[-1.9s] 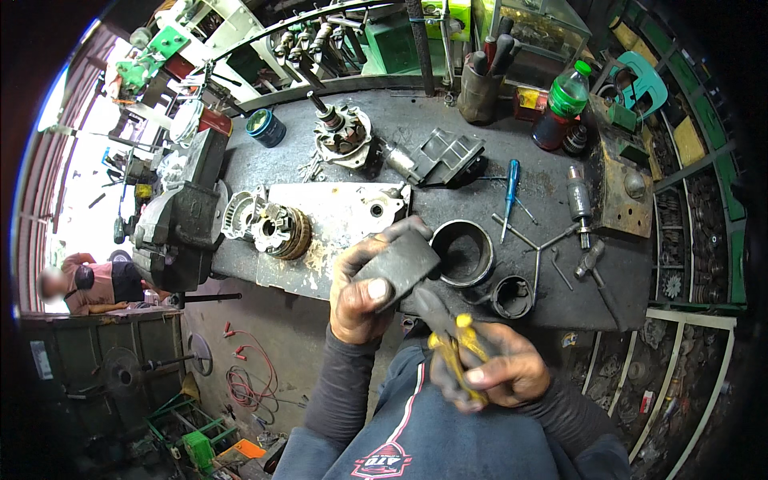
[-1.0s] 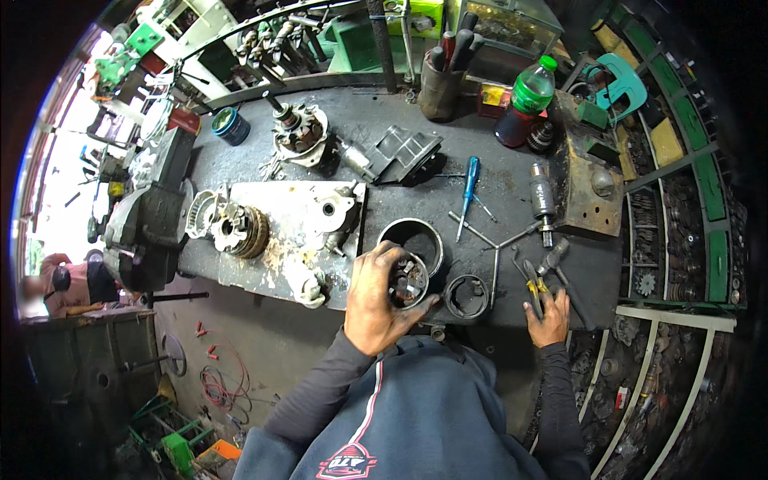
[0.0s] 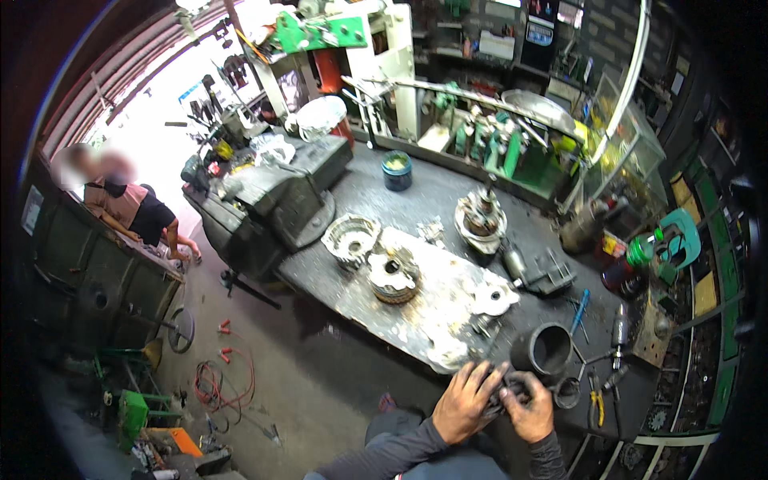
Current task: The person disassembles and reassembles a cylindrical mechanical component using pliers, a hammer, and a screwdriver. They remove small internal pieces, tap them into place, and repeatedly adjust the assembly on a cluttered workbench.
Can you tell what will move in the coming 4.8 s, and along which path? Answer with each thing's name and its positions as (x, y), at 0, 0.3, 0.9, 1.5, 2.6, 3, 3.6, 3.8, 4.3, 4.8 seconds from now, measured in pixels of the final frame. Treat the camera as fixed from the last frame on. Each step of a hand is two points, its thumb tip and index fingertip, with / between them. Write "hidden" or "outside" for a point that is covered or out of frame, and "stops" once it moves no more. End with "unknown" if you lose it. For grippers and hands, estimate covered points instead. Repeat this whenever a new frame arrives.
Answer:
round metal motor end cap with brush holder: (511, 391) (426, 378) (359, 315) (353, 305) (306, 376) (339, 408) (416, 417) (465, 399) (522, 362) (518, 367)
blue-handled screwdriver: (580, 312) (580, 312) (580, 312) (580, 312) (580, 312) (580, 312) (580, 312) (580, 312) (580, 312) (588, 325)
left hand: (495, 408)/(503, 364) (417, 394)/(414, 349) (251, 283)/(269, 251) (212, 185)/(215, 184) (220, 189)/(223, 185) (232, 249)/(237, 223) (391, 427)/(448, 406) (438, 413)/(491, 381) (508, 385)/(537, 339) (507, 391)/(532, 344)
right hand: (501, 391)/(509, 377) (426, 371)/(434, 361) (366, 310)/(372, 303) (350, 295)/(358, 293) (307, 382)/(313, 384) (341, 418)/(350, 421) (427, 428)/(435, 428) (489, 433)/(490, 432) (582, 347)/(589, 344) (596, 360)/(603, 351)

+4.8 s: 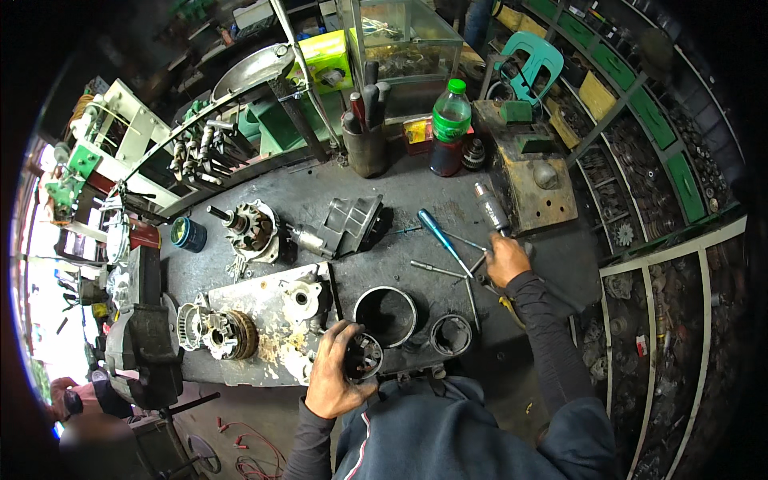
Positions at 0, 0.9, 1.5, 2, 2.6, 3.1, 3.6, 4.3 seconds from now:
round metal motor end cap with brush holder: (361, 355) (401, 392) hidden hidden hidden hidden hidden outside
left hand: (371, 380)/(358, 327) (387, 401)/(409, 386) outside outside outside outside outside outside
right hand: (487, 255)/(490, 240) (428, 440)/(429, 441) outside outside unknown

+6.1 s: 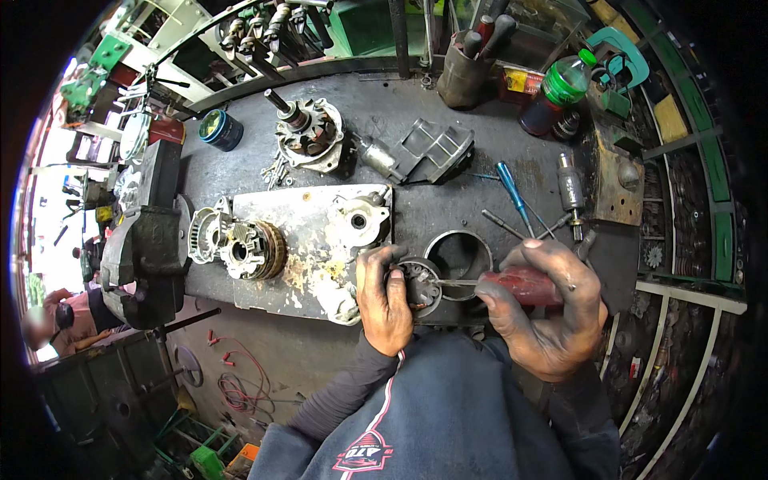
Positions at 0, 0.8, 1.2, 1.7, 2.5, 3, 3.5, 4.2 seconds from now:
round metal motor end cap with brush holder: (415, 287) (426, 289) (429, 289) (433, 293) (430, 288) (434, 289) (436, 284) (434, 290)
ball-peen hammer: (587, 246) (587, 246) (587, 246) (587, 246) (582, 254) (618, 204) (492, 57) (628, 102)
red-handled screwdriver: (510, 286) (465, 266) (456, 255) (443, 238) (409, 212) (427, 212) (440, 209) (400, 216)
left hand: (397, 270)/(402, 249) (412, 264)/(423, 250) (413, 267)/(424, 253) (429, 271)/(427, 257) (424, 267)/(423, 254) (425, 269)/(427, 252) (428, 270)/(432, 248) (424, 267)/(426, 253)
right hand: (483, 297)/(531, 245) (441, 275)/(443, 229) (433, 263)/(426, 212) (420, 247)/(400, 176) (583, 271)/(594, 257) (617, 246)/(628, 214) (556, 103)/(553, 82) (638, 166)/(636, 113)

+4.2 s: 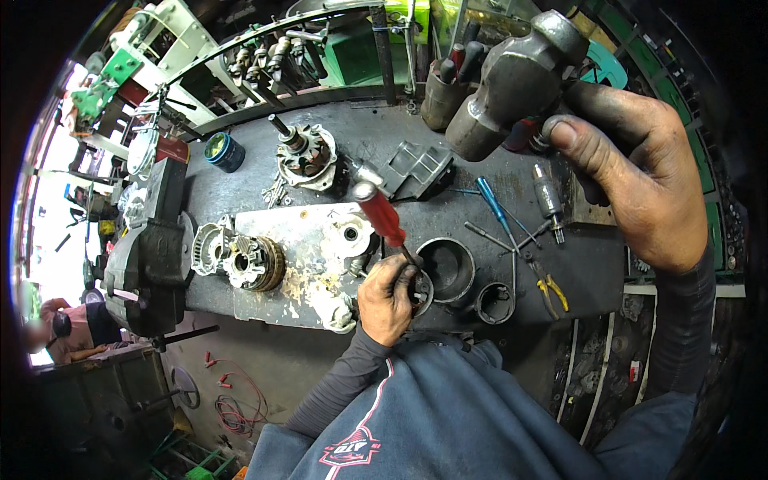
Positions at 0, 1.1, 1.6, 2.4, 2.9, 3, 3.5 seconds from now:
ball-peen hammer: (526, 86) (428, 75) (464, 212) (564, 264) (562, 261) stops
red-handled screwdriver: (384, 221) (414, 214) (410, 214) (344, 199) (496, 154) (549, 192) (592, 238)
left hand: (409, 271)/(410, 258) (413, 271)/(414, 255) (420, 271)/(419, 256) (402, 257)/(405, 254) (406, 264)/(402, 242) (403, 266)/(400, 243) (431, 289)/(402, 241)
right hand: (551, 133)/(553, 98) (488, 127)/(476, 93) (513, 232)/(508, 199) (568, 244)/(573, 233) (487, 151)/(472, 148) (566, 162)/(546, 173) (585, 215)/(588, 226)

